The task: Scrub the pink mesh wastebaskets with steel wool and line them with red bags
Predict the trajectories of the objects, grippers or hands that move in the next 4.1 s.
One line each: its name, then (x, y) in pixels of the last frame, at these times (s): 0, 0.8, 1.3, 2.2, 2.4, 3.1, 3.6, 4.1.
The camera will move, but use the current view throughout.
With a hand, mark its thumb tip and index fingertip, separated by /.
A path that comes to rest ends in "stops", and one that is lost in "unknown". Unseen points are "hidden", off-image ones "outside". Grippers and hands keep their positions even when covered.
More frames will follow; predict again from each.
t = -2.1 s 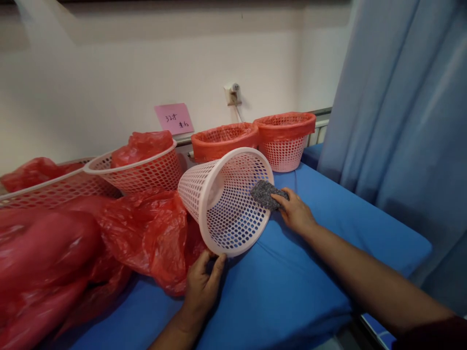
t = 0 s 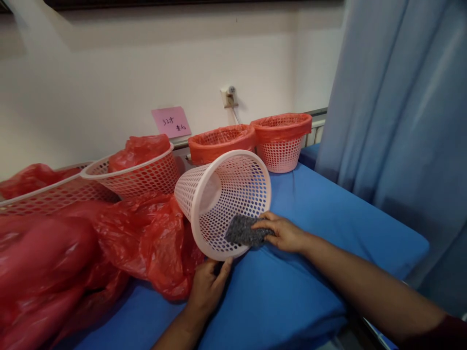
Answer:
gray steel wool scrubbing pad: (245, 231) (244, 236) (250, 222) (262, 205) (263, 170) (247, 218) (228, 153) (269, 175)
left hand: (231, 259)/(233, 253) (231, 261)/(231, 258) (225, 260)/(223, 258) (212, 259)/(215, 261) (214, 257)/(218, 259) (212, 259)/(212, 255) (212, 263)/(215, 259) (213, 264)/(215, 265)
right hand: (268, 236)/(253, 225) (267, 246)/(249, 238) (271, 231)/(256, 221) (276, 216)/(266, 205) (271, 176)/(267, 165) (265, 242)/(250, 227) (241, 181)/(226, 161) (270, 184)/(271, 172)

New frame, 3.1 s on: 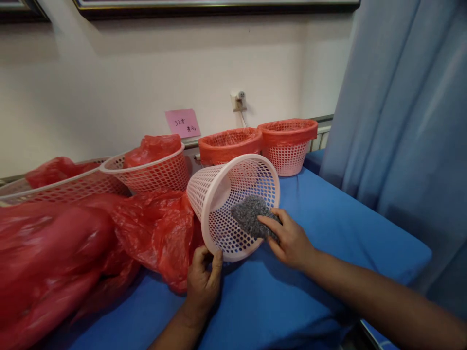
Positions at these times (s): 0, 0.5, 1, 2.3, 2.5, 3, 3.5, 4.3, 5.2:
pink mesh wastebasket: (233, 206) (231, 210) (231, 208) (227, 199) (228, 205) (223, 206) (225, 197) (220, 201) (222, 204)
gray steel wool scrubbing pad: (252, 216) (240, 153) (275, 177) (253, 242) (275, 207) (276, 192) (175, 256) (266, 235) (193, 255)
left hand: (219, 252)/(219, 248) (219, 255)/(221, 252) (219, 256)/(221, 258) (200, 246)/(205, 249) (202, 247)/(205, 251) (209, 253)/(215, 253) (207, 256)/(210, 252) (208, 252)/(212, 254) unknown
right hand: (269, 239)/(255, 224) (250, 180)/(237, 161) (276, 185)/(277, 173) (268, 251)/(266, 250) (284, 219)/(275, 214) (274, 187)/(271, 186) (207, 264)/(190, 262) (263, 228)/(257, 230) (225, 262)/(206, 265)

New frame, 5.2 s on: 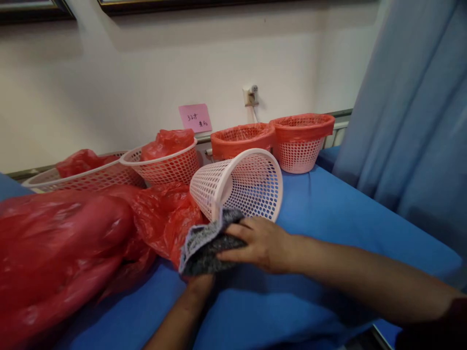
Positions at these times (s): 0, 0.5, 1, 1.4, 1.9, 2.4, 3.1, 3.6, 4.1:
pink mesh wastebasket: (235, 198) (236, 199) (237, 200) (235, 193) (238, 202) (237, 188) (232, 196) (241, 199) (243, 195)
gray steel wool scrubbing pad: (209, 245) (280, 213) (270, 212) (235, 224) (270, 215) (195, 228) (280, 234) (274, 199) (228, 261)
right hand: (239, 254)/(221, 255) (287, 222)/(279, 221) (282, 226)/(271, 212) (236, 225)/(229, 205) (280, 222)/(276, 214) (218, 238)/(201, 233) (274, 223)/(273, 226) (277, 202)/(276, 191) (248, 265)/(231, 265)

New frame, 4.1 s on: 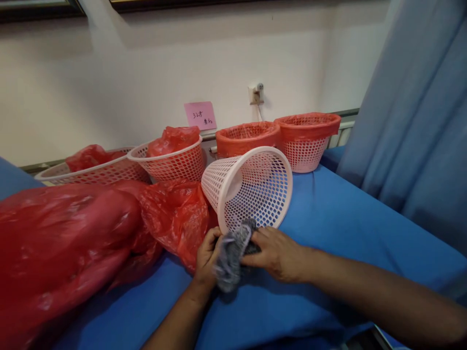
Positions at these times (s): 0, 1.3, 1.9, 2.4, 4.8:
pink mesh wastebasket: (247, 192) (258, 188) (254, 198) stops
gray steel wool scrubbing pad: (233, 255) (301, 215) (315, 247) stops
red plastic bag: (177, 221) (177, 221) (177, 221) (177, 263) (206, 308)
left hand: (226, 236)/(226, 240) (200, 171)/(203, 170) (184, 267)/(182, 259) (174, 281)/(166, 280) (158, 251)/(155, 259)
right hand: (252, 260)/(235, 259) (301, 216)/(299, 208) (273, 257)/(259, 256) (209, 263)/(203, 269) (275, 264)/(272, 266)

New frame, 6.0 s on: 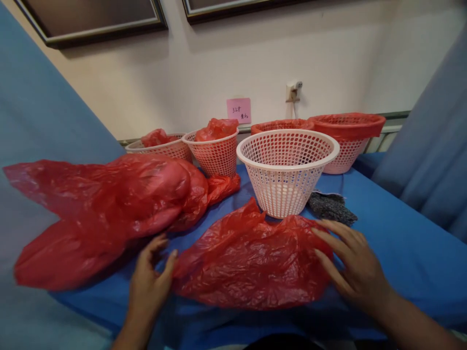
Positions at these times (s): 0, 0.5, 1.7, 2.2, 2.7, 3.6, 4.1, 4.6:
red plastic bag: (250, 261) (256, 267) (261, 266) (285, 280) (289, 272) (269, 204) hidden (300, 128)
left hand: (178, 255)/(170, 246) (239, 220)/(238, 226) (186, 285)/(188, 282) outside/(258, 334) (247, 242)/(235, 240) (163, 113)/(154, 109) (199, 6)/(202, 41) (255, 130)/(261, 97)
right hand: (322, 255)/(315, 235) (311, 240)/(306, 244) (349, 277)/(335, 275) (304, 241)/(293, 241) (335, 219)/(326, 218) (404, 92)/(387, 95) unknown

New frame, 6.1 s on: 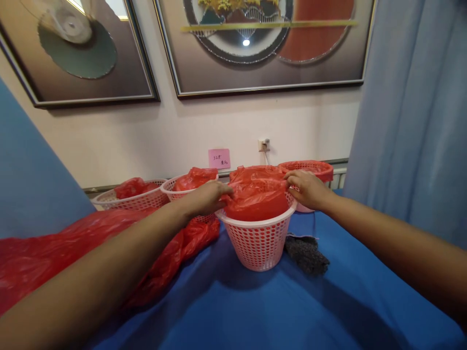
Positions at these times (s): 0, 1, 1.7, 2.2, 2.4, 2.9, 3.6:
pink mesh wastebasket: (258, 231) (258, 231) (258, 231) (258, 231) (258, 231) (258, 231) (251, 241)
red plastic bag: (257, 193) (255, 199) (256, 200) (257, 199) (256, 200) (256, 201) (252, 208)
left hand: (223, 203)/(233, 204) (206, 230)/(206, 232) (217, 228)/(222, 224) (220, 229)/(225, 223) (214, 228)/(218, 227) (217, 229)/(220, 226) (217, 208)/(213, 217)
right hand: (289, 188)/(287, 190) (309, 214)/(305, 211) (303, 221)/(301, 223) (303, 225)/(300, 225) (303, 227)/(301, 227) (302, 227)/(296, 221) (279, 233)/(262, 218)

